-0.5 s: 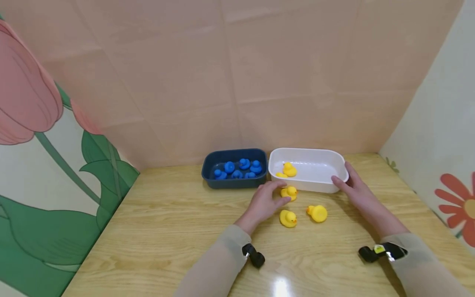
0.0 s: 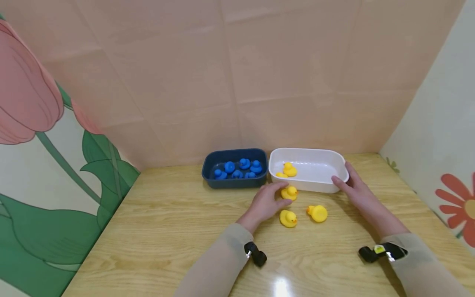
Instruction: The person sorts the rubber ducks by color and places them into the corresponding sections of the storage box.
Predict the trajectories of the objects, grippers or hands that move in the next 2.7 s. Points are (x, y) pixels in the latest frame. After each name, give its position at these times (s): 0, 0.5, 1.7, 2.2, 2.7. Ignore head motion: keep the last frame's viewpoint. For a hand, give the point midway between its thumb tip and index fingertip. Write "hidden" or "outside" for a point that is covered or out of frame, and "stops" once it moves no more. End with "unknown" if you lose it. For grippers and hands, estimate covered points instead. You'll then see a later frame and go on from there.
yellow rubber duck: (289, 194) (290, 195) (290, 197) (290, 188) (288, 175)
left hand: (299, 191) (301, 193) (302, 197) (301, 187) (298, 175)

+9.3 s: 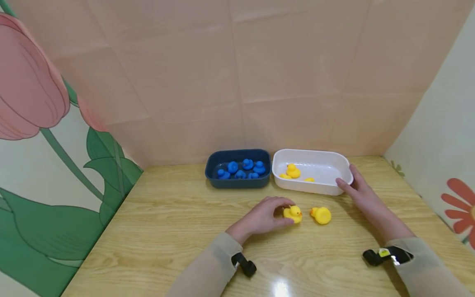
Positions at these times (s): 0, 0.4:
yellow rubber duck: (293, 214) (292, 202)
left hand: (304, 214) (303, 202)

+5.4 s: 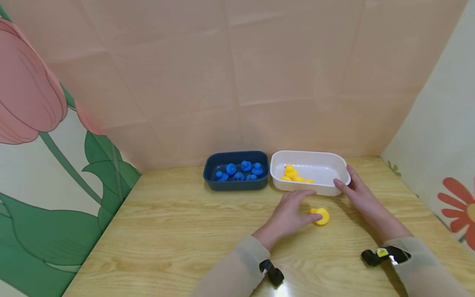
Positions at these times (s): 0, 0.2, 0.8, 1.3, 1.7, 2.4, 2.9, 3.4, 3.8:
yellow rubber duck: (320, 216) (320, 216) (320, 216) (320, 216) (320, 216) (319, 217) (318, 215) (313, 200) (303, 181)
left hand: (328, 204) (331, 208) (333, 215) (332, 217) (331, 216) (332, 217) (330, 215) (325, 201) (315, 181)

